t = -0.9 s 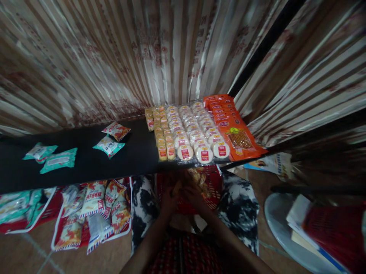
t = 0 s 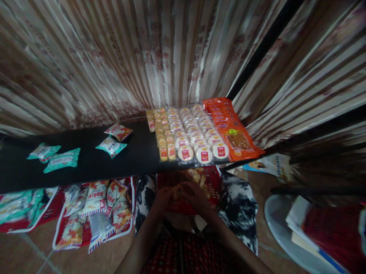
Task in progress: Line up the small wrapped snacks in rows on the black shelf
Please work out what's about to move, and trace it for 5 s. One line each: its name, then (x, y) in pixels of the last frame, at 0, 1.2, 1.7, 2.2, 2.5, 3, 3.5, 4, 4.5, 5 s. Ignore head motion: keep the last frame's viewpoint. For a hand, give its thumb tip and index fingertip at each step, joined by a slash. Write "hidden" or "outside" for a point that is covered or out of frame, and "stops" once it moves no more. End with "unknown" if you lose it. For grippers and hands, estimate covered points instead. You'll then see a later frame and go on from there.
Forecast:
small yellow wrapped snack with red label: (176, 189) (175, 193) (174, 193) (175, 195) (175, 193) (175, 192) (171, 189) (162, 182) (153, 171) (149, 162)
left hand: (173, 191)/(177, 192) (168, 184)/(172, 190) unknown
right hand: (183, 193)/(182, 184) (180, 194)/(175, 192) (181, 191)/(179, 199) (181, 192)/(177, 198) (182, 190)/(177, 197) (180, 191)/(175, 197) (176, 193)/(172, 189) (167, 188)/(165, 182) (159, 179)/(158, 175) (156, 172)/(152, 164)

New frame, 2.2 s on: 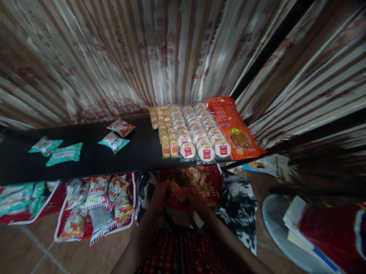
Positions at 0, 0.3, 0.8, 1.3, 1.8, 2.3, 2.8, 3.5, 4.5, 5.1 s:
small yellow wrapped snack with red label: (177, 191) (177, 189) (176, 189) (173, 185) (165, 179) (156, 167) (152, 158) (151, 150) (151, 135) (153, 130)
left hand: (170, 180)/(174, 187) (173, 184)/(174, 183) (173, 183)/(173, 183) (169, 181)/(170, 181) (161, 176)/(161, 174) (155, 172)/(154, 168) (150, 161)/(148, 157) (149, 153)/(147, 149) (149, 137)/(149, 135) (151, 132)/(150, 130)
right hand: (183, 188)/(179, 194) (184, 186)/(179, 193) (182, 188)/(176, 193) (178, 189)/(174, 186) (170, 184)/(168, 178) (162, 174)/(160, 172) (159, 168)/(155, 160) (154, 166)/(152, 155) (151, 149)/(151, 140) (152, 140)/(152, 136)

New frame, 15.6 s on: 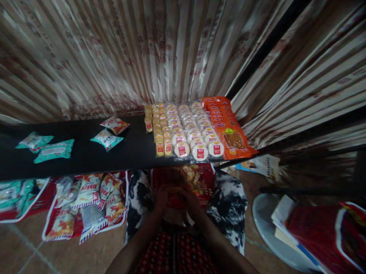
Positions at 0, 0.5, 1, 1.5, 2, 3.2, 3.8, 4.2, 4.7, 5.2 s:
small yellow wrapped snack with red label: (176, 190) (175, 191) (173, 192) (173, 192) (173, 192) (173, 194) (167, 189) (166, 189) (166, 190) (169, 188)
right hand: (180, 191)/(180, 186) (177, 193)/(178, 187) (174, 195)/(177, 187) (174, 194)/(175, 187) (174, 194)/(175, 189) (173, 197)/(171, 192) (171, 201)/(167, 201) (169, 204)/(165, 204) (170, 203)/(166, 202) (173, 197)/(171, 196)

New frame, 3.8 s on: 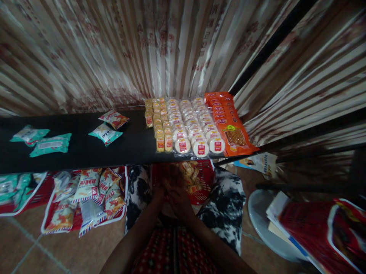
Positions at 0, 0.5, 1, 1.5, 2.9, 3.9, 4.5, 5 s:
small yellow wrapped snack with red label: (167, 185) (165, 184) (166, 185) (168, 184) (167, 178) (147, 154) (146, 144) (145, 138)
right hand: (171, 197)/(166, 196) (169, 199)/(165, 199) (170, 198)/(165, 198) (173, 192)/(171, 192) (173, 187)/(171, 181) (153, 171)/(150, 158) (148, 161)/(147, 147) (146, 154)/(144, 142)

